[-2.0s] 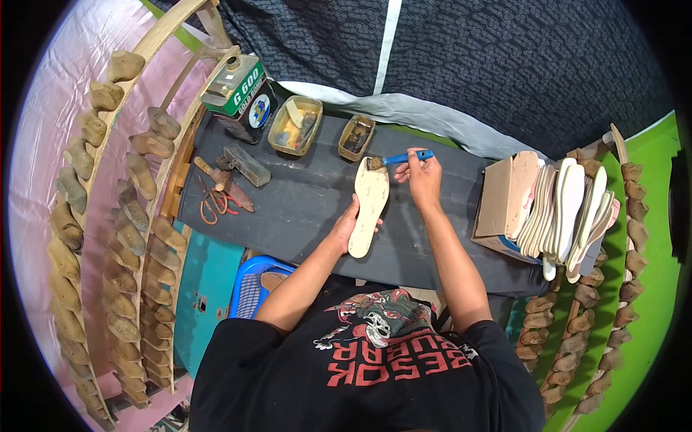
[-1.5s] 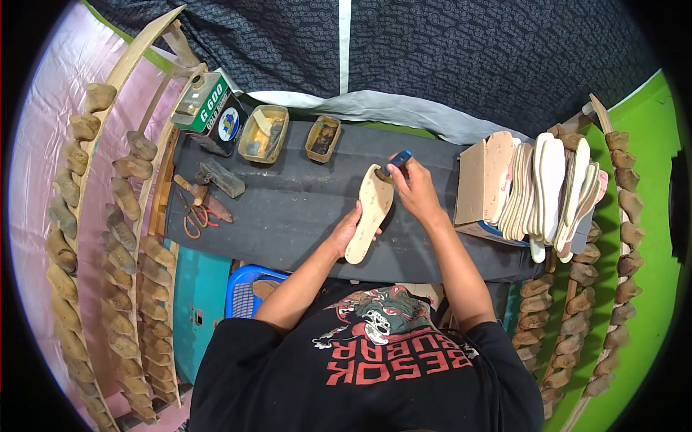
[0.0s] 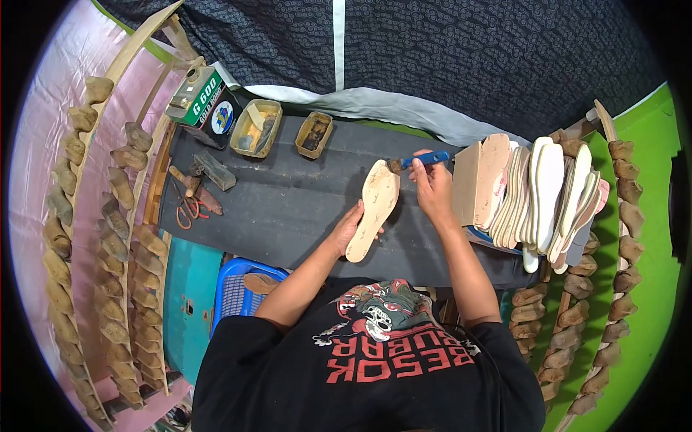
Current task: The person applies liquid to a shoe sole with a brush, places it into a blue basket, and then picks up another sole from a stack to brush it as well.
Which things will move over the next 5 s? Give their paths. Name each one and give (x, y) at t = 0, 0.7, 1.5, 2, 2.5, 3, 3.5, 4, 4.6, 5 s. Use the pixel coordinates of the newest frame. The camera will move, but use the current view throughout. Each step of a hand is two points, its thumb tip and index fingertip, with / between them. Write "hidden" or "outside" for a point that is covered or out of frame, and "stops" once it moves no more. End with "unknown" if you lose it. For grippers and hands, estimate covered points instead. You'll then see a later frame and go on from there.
cream shoe sole: (374, 210) (376, 209) (379, 212) (374, 214) (367, 213) (348, 211) (313, 208) (322, 201) (364, 207) (370, 211)
blue-handled brush: (417, 161) (415, 179) (412, 204) (393, 218) (409, 182) (372, 141) (318, 129) (342, 144) (388, 172) (386, 183)
left hand: (359, 198)/(379, 204) (360, 198)/(384, 210) (363, 200)/(387, 212) (355, 201)/(381, 207) (348, 203)/(375, 212) (329, 202)/(354, 207) (294, 202)/(321, 202) (303, 191)/(329, 194) (346, 193)/(371, 204) (354, 197)/(376, 206)
right hand: (415, 162)/(413, 157) (412, 182)/(415, 175) (410, 209)/(414, 199) (389, 224)/(393, 212) (407, 185)/(410, 176) (370, 142)/(371, 139) (315, 128)/(322, 128) (338, 145)/(339, 141) (388, 177)/(389, 171) (384, 189)/(385, 181)

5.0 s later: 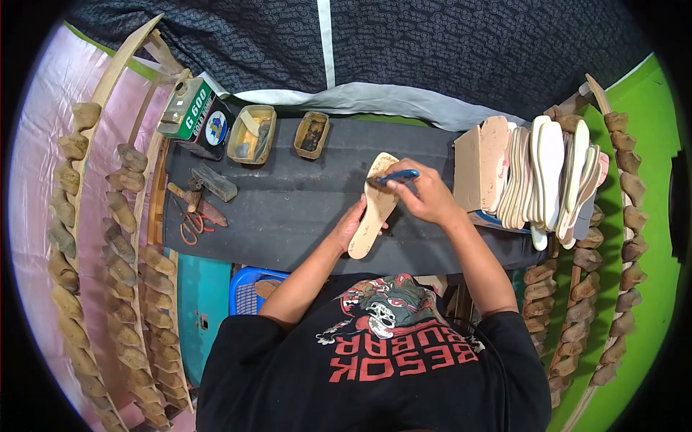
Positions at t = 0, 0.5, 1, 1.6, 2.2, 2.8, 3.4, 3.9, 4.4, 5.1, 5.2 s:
cream shoe sole: (377, 206) (380, 208) (377, 205) (374, 206) (364, 204) (369, 209) (367, 204) (363, 200) (341, 203) (315, 210) (315, 207)
blue-handled brush: (394, 177) (410, 159) (410, 160) (401, 169) (376, 192) (372, 174) (396, 167) (389, 167) (342, 123) (312, 125) (315, 122)
left hand: (361, 193)/(383, 200) (363, 196)/(386, 204) (359, 194)/(382, 200) (356, 196)/(380, 199) (345, 195)/(371, 196) (351, 200)/(377, 203) (348, 195)/(375, 198) (342, 193)/(370, 196) (321, 199)/(348, 197) (295, 208)/(320, 202) (295, 206)/(320, 200)
right hand: (392, 183)/(392, 175) (407, 165)/(407, 156) (408, 165)/(409, 155) (399, 174)/(400, 165) (379, 199)/(374, 187) (375, 180)/(370, 170) (398, 171)/(396, 162) (391, 172)/(389, 162) (340, 127)/(341, 120) (310, 126)/(314, 119) (312, 123)/(317, 117)

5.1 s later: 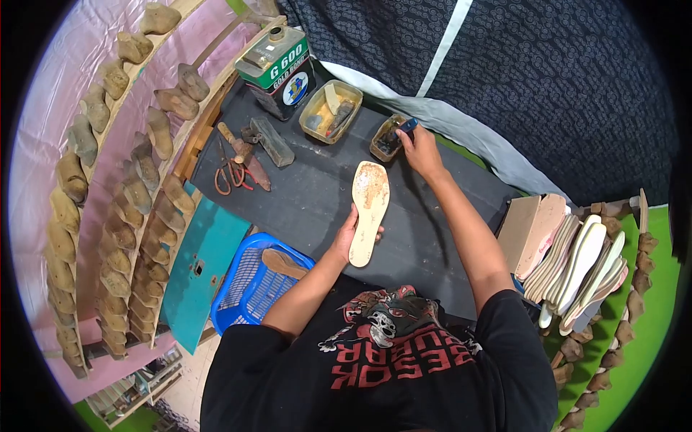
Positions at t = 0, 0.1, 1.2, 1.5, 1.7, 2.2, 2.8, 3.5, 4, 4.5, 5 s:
cream shoe sole: (369, 213) (370, 211) (412, 218) (413, 219) (412, 218) (414, 217) (416, 224) (414, 232) (416, 234) (420, 234) (423, 237)
blue-handled brush: (401, 132) (405, 130) (452, 212) (445, 218) (445, 218) (451, 231) (436, 228) (435, 204) (449, 201) (453, 210) (457, 210)
left hand: (351, 204)/(376, 207) (352, 202)/(377, 206) (400, 204)/(421, 211) (400, 206)/(421, 214) (399, 205)/(421, 212) (402, 204)/(424, 214) (405, 208)/(426, 215) (404, 217)/(424, 225) (406, 219)/(425, 226) (408, 218)/(429, 226) (412, 221)/(432, 228)
right hand: (400, 132)/(405, 126) (404, 130)/(409, 126) (448, 217)/(454, 208) (442, 224)/(446, 215) (443, 224)/(446, 215) (448, 239)/(451, 228) (434, 236)/(437, 226) (433, 209)/(437, 202) (441, 202)/(446, 199) (446, 209)/(451, 207) (447, 211)/(454, 207)

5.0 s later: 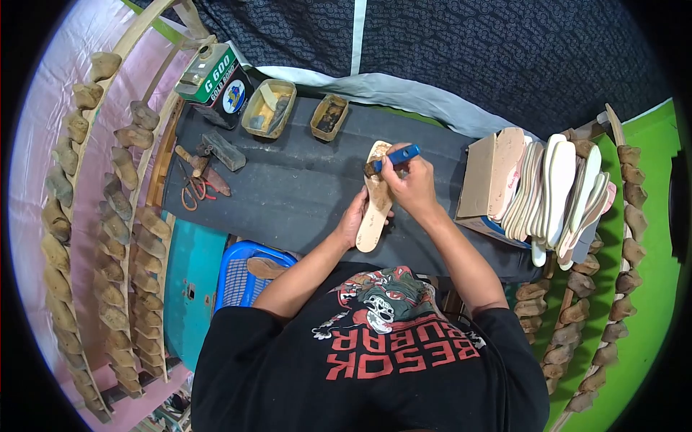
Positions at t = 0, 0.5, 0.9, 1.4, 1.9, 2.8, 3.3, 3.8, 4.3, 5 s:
cream shoe sole: (377, 200) (377, 200) (375, 195) (371, 189) (378, 189) (391, 204) (384, 196) (378, 185) (350, 192) (305, 196)
blue-handled brush: (394, 159) (389, 183) (391, 194) (390, 204) (392, 189) (410, 153) (402, 172) (405, 184) (371, 118) (337, 105)
left hand: (362, 186)/(386, 189) (362, 188)/(381, 187) (360, 187)/(381, 185) (356, 183)/(378, 178) (363, 185)/(382, 184) (378, 191)/(399, 199) (372, 187)/(393, 190) (364, 175)/(385, 177) (335, 187)/(356, 185) (289, 195)/(309, 191)
right hand: (383, 161)/(390, 157) (382, 187)/(388, 177) (386, 200)/(391, 189) (384, 209)/(389, 199) (387, 195)/(392, 183) (407, 155)/(410, 145) (398, 177)/(400, 169) (403, 184)/(406, 178) (367, 120)/(370, 117) (334, 104)/(343, 103)

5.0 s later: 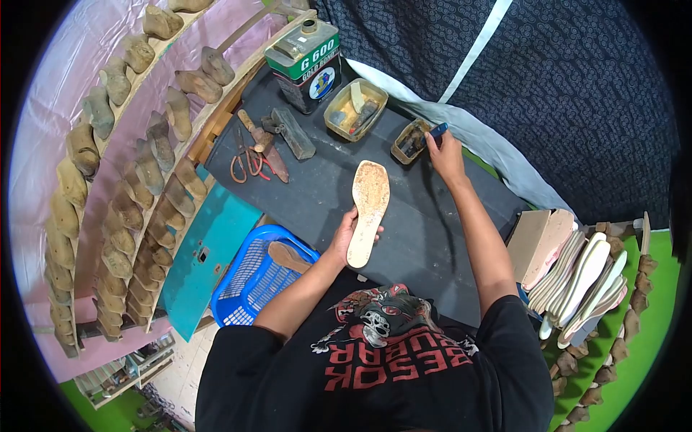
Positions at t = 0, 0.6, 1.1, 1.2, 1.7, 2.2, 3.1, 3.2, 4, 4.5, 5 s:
cream shoe sole: (369, 213) (377, 205) (399, 200) (409, 201) (437, 205) (438, 208) (441, 216) (441, 215) (445, 219) stops
blue-handled brush: (429, 136) (441, 133) (447, 188) (448, 201) (474, 221) (466, 232) (467, 232) (455, 245) (457, 250) (452, 265) (455, 262)
left hand: (354, 206)/(374, 208) (364, 196)/(383, 199) (387, 190)/(403, 188) (398, 192)/(413, 187) (430, 196)/(442, 186) (433, 197)/(444, 188) (433, 205)/(447, 198) (433, 205)/(447, 201) (439, 209)/(456, 207) (432, 207)/(451, 212) (437, 210)/(454, 208)
right hand: (428, 134)/(436, 136) (438, 133)/(444, 134) (443, 187)/(446, 183) (443, 202)/(448, 199) (469, 222)/(473, 217) (462, 234)/(466, 229) (462, 235)/(467, 228) (451, 246)/(456, 239) (452, 252)/(458, 247) (447, 265)/(454, 260) (450, 262)/(457, 257)

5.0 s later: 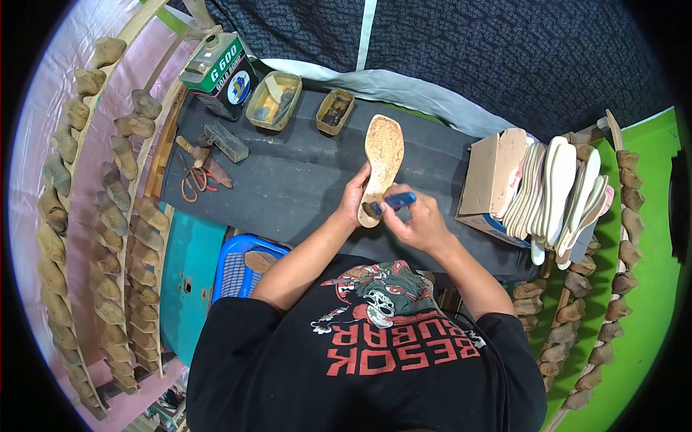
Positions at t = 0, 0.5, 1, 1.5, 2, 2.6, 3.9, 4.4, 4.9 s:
blue-handled brush: (390, 203) (394, 182) (388, 203) (392, 204) (402, 204) (411, 196) (415, 182) (422, 180) (420, 194)
left hand: (368, 164)/(387, 157) (371, 163)/(389, 160) (367, 161)/(389, 164) (363, 156)/(384, 155) (360, 157)/(380, 154) (361, 154)/(376, 148) (372, 157)/(388, 152) (375, 158)/(392, 157) (373, 155)/(393, 156)
right hand: (385, 204)/(390, 198) (390, 183)/(395, 176) (381, 208)/(386, 199) (385, 208)/(392, 201) (396, 206)/(400, 198) (405, 199)/(410, 191) (412, 185)/(416, 178) (418, 183)/(423, 176) (416, 199)/(419, 189)

